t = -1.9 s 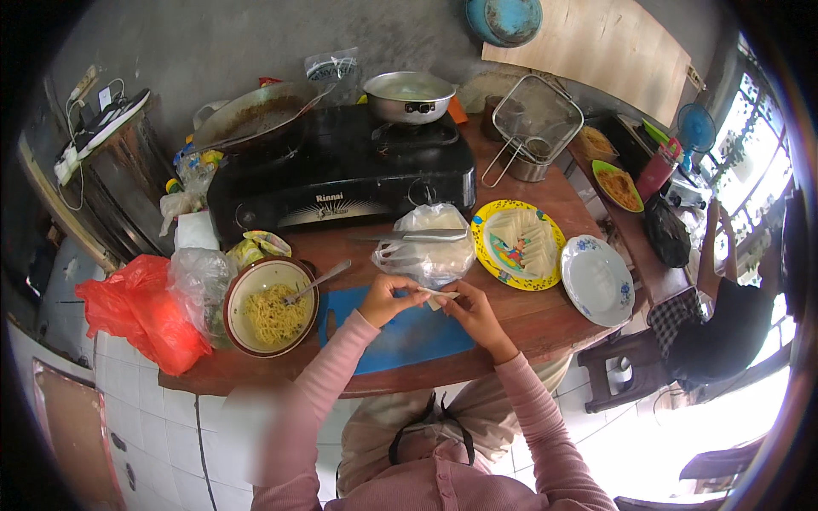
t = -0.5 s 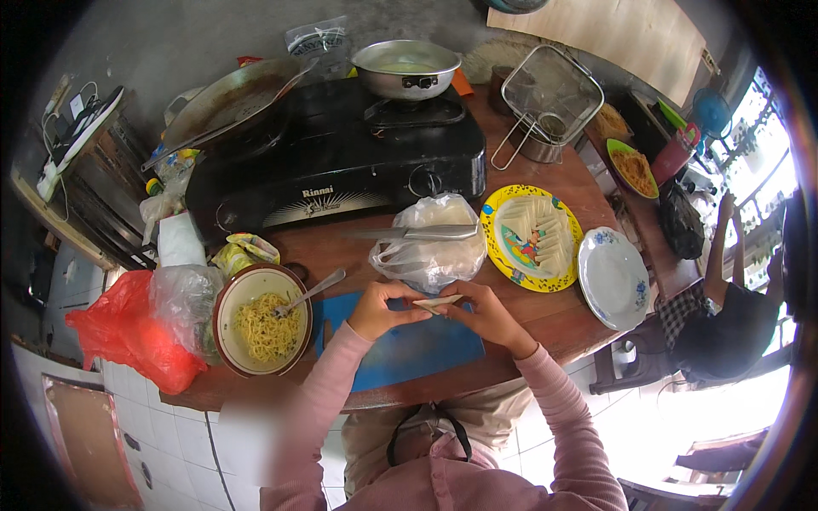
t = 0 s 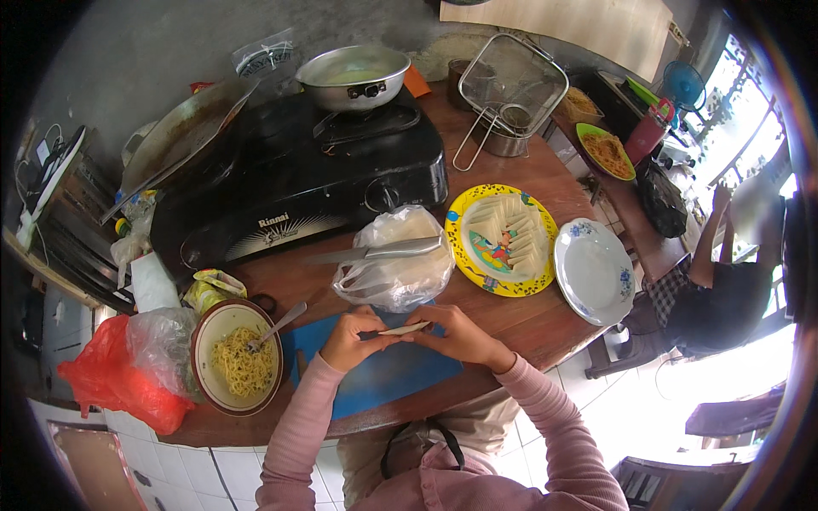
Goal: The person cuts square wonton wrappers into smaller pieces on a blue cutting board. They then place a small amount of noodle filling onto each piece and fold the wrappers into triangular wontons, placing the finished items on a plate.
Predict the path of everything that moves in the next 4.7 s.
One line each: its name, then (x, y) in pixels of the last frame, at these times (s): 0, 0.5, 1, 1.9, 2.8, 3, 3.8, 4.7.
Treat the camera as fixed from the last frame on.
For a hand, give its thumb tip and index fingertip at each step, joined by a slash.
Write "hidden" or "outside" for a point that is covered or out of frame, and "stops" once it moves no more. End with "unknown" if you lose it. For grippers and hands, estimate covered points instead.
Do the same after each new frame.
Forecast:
folded triangular wonton: (404, 330) (396, 325) (454, 266) (496, 239) hidden hidden hidden hidden
steel kitchen knife: (377, 252) (377, 252) (377, 252) (377, 252) (377, 252) (377, 252) (377, 278) (383, 342)
left hand: (395, 344)/(394, 338) (397, 342)/(398, 330) (398, 328)/(401, 318) (398, 326)/(403, 326) (399, 323)/(405, 322) (400, 323)/(405, 322) (388, 358)/(410, 356) (421, 283)/(411, 275)
right hand: (411, 338)/(407, 327) (408, 334)/(399, 320) (467, 281)/(459, 264) (487, 251)/(493, 226) (487, 242)/(497, 230) (490, 232)/(502, 222) (412, 291)/(401, 270) (459, 333)/(461, 303)

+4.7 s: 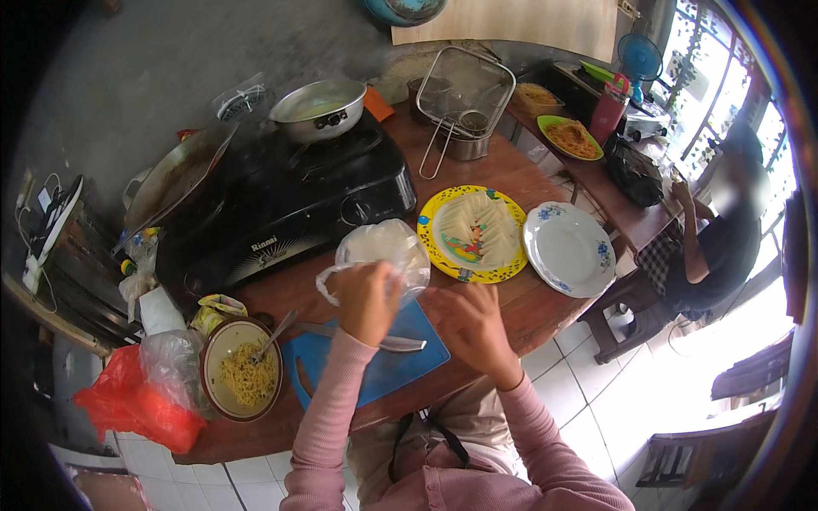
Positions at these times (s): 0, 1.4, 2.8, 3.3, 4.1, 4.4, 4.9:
steel kitchen knife: (373, 340) (373, 340) (374, 327) (478, 288) (332, 273) (323, 281) (323, 281)
clear plastic bag of wonton wrappers: (383, 259) (374, 267) (377, 263) (379, 261) (369, 265) stops
left hand: (399, 282)/(390, 276) (338, 298)/(341, 282) (351, 295)/(353, 282) (339, 282)/(341, 286) (340, 289)/(337, 295) (359, 343)/(356, 337) (354, 377)/(350, 366)
right hand: (437, 320)/(432, 290) (405, 261)/(395, 245) (422, 338)/(398, 315) (531, 307)/(510, 279) (397, 271)/(370, 255) (394, 369)/(379, 339) (384, 375)/(377, 355)

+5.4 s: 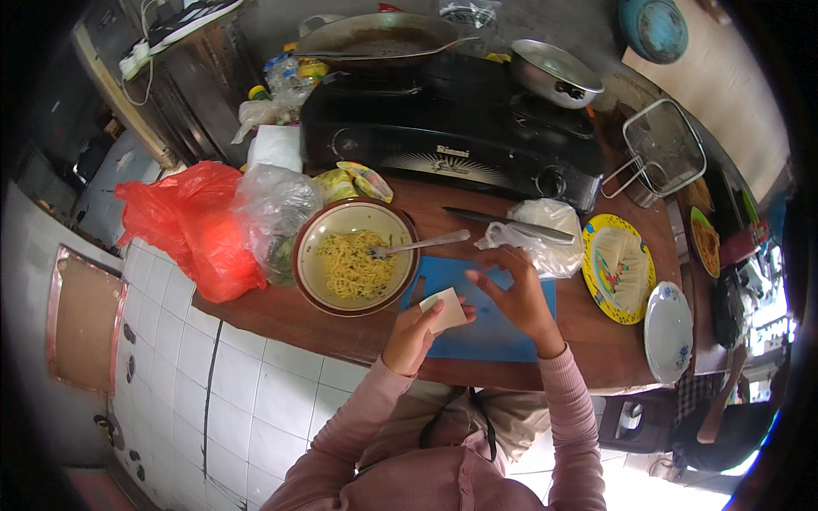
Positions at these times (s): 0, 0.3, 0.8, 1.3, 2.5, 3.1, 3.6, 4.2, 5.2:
small square wonton wrapper: (442, 310) (436, 330) (432, 331) stops
metal fork: (419, 244) (417, 240) (416, 223) (423, 202) (402, 208) (407, 211) (405, 201) (404, 210) (391, 218)
left hand: (437, 301)/(459, 299) (427, 319)/(452, 318) unknown
right hand: (468, 282)/(479, 262) (449, 232)/(443, 218) (458, 205)/(448, 206) (451, 180)/(449, 178) (423, 203)/(419, 192) (420, 199)/(417, 181) (426, 186)/(425, 170) (420, 186)/(418, 179) (429, 183)/(421, 192)

